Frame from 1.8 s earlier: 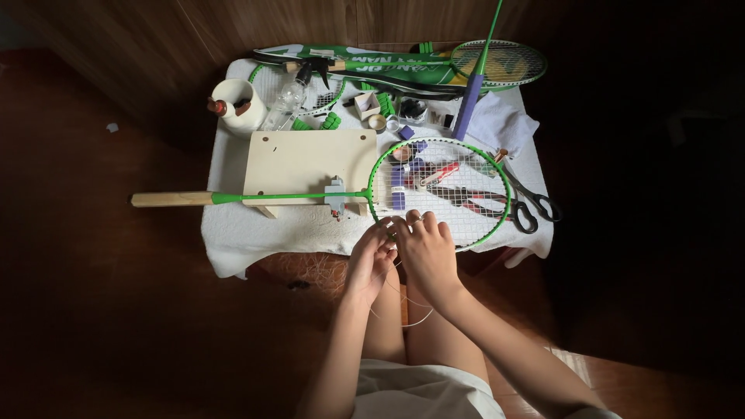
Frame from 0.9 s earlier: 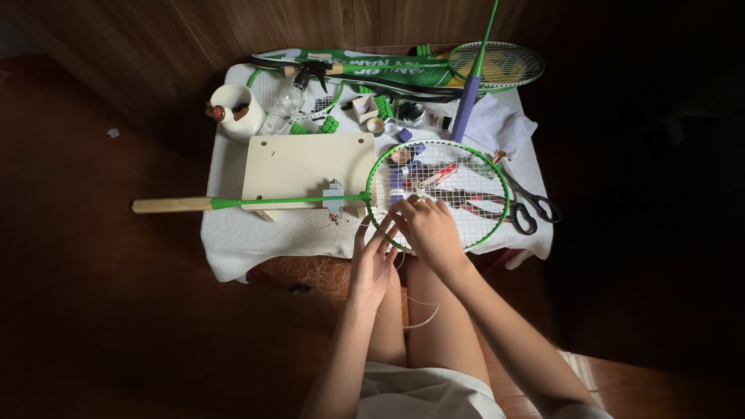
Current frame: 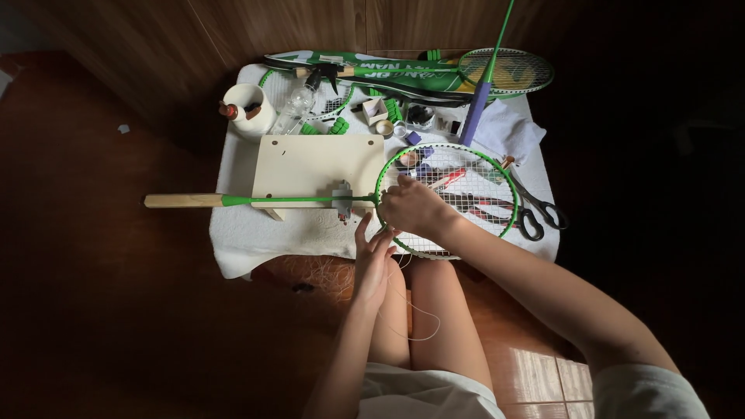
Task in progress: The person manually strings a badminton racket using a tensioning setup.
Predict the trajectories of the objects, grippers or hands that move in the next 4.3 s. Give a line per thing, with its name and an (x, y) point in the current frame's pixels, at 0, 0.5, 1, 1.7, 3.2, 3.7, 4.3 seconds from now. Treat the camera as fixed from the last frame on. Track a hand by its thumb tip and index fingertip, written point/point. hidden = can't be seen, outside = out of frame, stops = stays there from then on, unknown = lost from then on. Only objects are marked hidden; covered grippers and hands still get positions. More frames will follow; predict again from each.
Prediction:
left hand: (389, 232)/(372, 215) (386, 231)/(384, 213) (386, 232)/(387, 215) (380, 229)/(393, 217) (381, 234)/(394, 228) (377, 231)/(395, 224) (383, 222)/(396, 213)
right hand: (395, 228)/(399, 214) (403, 221)/(404, 211) (406, 202)/(401, 198) (412, 196)/(412, 194) (413, 220)/(418, 212) (411, 225)/(417, 214) (407, 216)/(404, 204)

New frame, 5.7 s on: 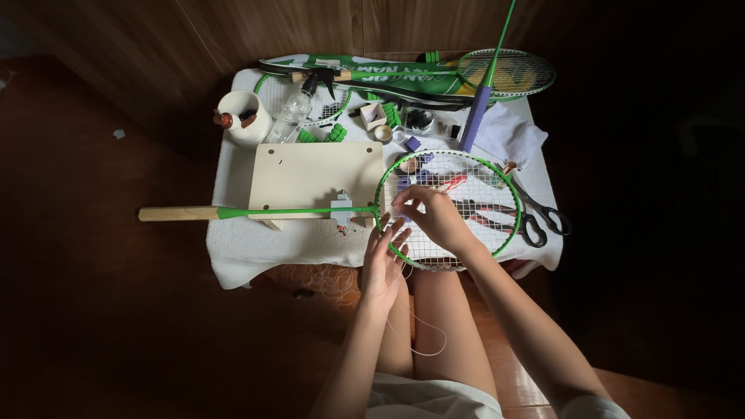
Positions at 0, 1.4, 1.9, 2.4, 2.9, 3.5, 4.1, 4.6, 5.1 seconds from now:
left hand: (388, 230)/(390, 215) (384, 225)/(395, 210) (380, 220)/(393, 213) (379, 220)/(394, 210) (379, 220)/(394, 211) (379, 221)/(394, 213) (378, 222)/(391, 208) (380, 226)/(392, 207) (386, 219)/(403, 208)
right hand: (400, 211)/(396, 205) (409, 223)/(409, 215) (402, 207)/(387, 204) (397, 194)/(388, 191) (403, 198)/(402, 180) (403, 212)/(402, 203) (399, 210)/(396, 206) (396, 204)/(388, 197) (391, 183)/(390, 184)

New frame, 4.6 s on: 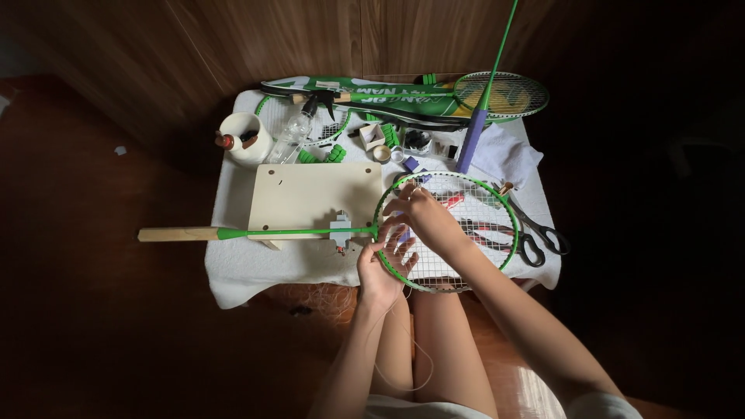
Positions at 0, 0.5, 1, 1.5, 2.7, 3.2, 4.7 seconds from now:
white racket string: (406, 292) (405, 289) (410, 248) (418, 246) (410, 260) (409, 265) (408, 270)
left hand: (381, 241)/(392, 222) (386, 234)/(403, 223) (376, 231)/(402, 226) (382, 235)/(402, 225) (388, 228)/(407, 218) (389, 231)/(406, 221) (390, 226)/(398, 211)
right hand: (397, 219)/(388, 213) (391, 199)/(390, 200) (437, 114)/(426, 126) (436, 136)/(448, 91) (422, 205)/(425, 202) (430, 237)/(434, 230) (409, 211)/(405, 200)

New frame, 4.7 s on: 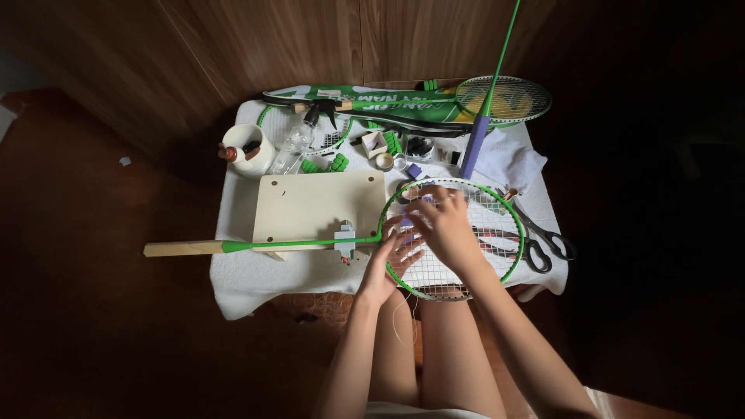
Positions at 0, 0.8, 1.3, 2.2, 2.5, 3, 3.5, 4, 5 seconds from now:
left hand: (393, 233)/(401, 217) (391, 230)/(406, 217) (389, 230)/(402, 217) (388, 229)/(397, 211) (386, 230)/(395, 213) (387, 230)/(396, 216) (387, 230)/(398, 219) (385, 227)/(405, 211) (374, 221)/(404, 210)
right hand: (412, 219)/(408, 208) (448, 167)/(449, 150) (446, 186)/(443, 177) (427, 205)/(431, 208) (410, 167)/(401, 168) (420, 208)/(420, 202) (414, 223)/(421, 217) (408, 213)/(407, 203) (426, 157)/(433, 139)

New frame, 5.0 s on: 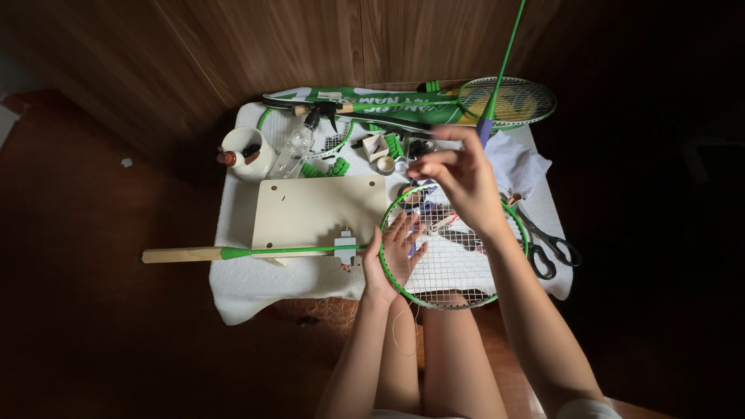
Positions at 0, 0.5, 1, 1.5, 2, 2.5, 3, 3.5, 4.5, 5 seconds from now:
left hand: (375, 226)/(406, 213) (374, 226)/(406, 214) (374, 227)/(407, 214) (372, 226)/(407, 211) (370, 225)/(414, 209) (375, 227)/(406, 206) (385, 254)/(412, 250) (382, 188)/(383, 190) (392, 189)/(399, 185) (392, 189)/(396, 178)
right hand: (429, 161)/(435, 143) (431, 207)/(428, 202) (439, 210)/(436, 209) (415, 216)/(422, 215) (410, 205)/(422, 210) stops

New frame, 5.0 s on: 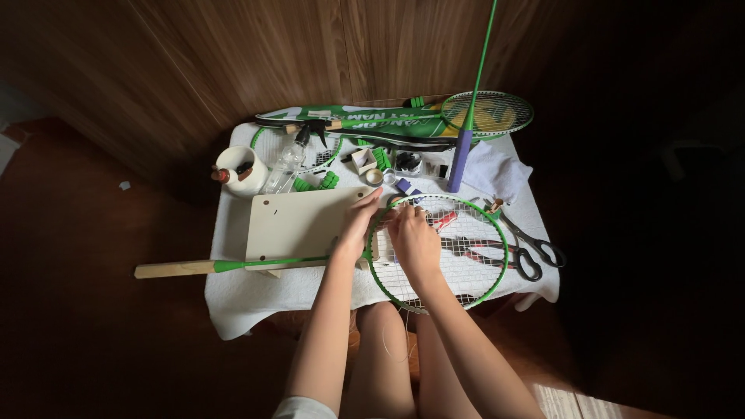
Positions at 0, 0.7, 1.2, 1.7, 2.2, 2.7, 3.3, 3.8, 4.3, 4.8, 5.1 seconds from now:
right hand: (395, 217)/(407, 219) (400, 201)/(400, 197) (431, 163)/(432, 157) (408, 218)/(410, 212) (400, 216)/(408, 212) (401, 215)/(408, 211) (399, 218)/(407, 211) (397, 218)/(406, 211) (397, 212)/(405, 209) stops

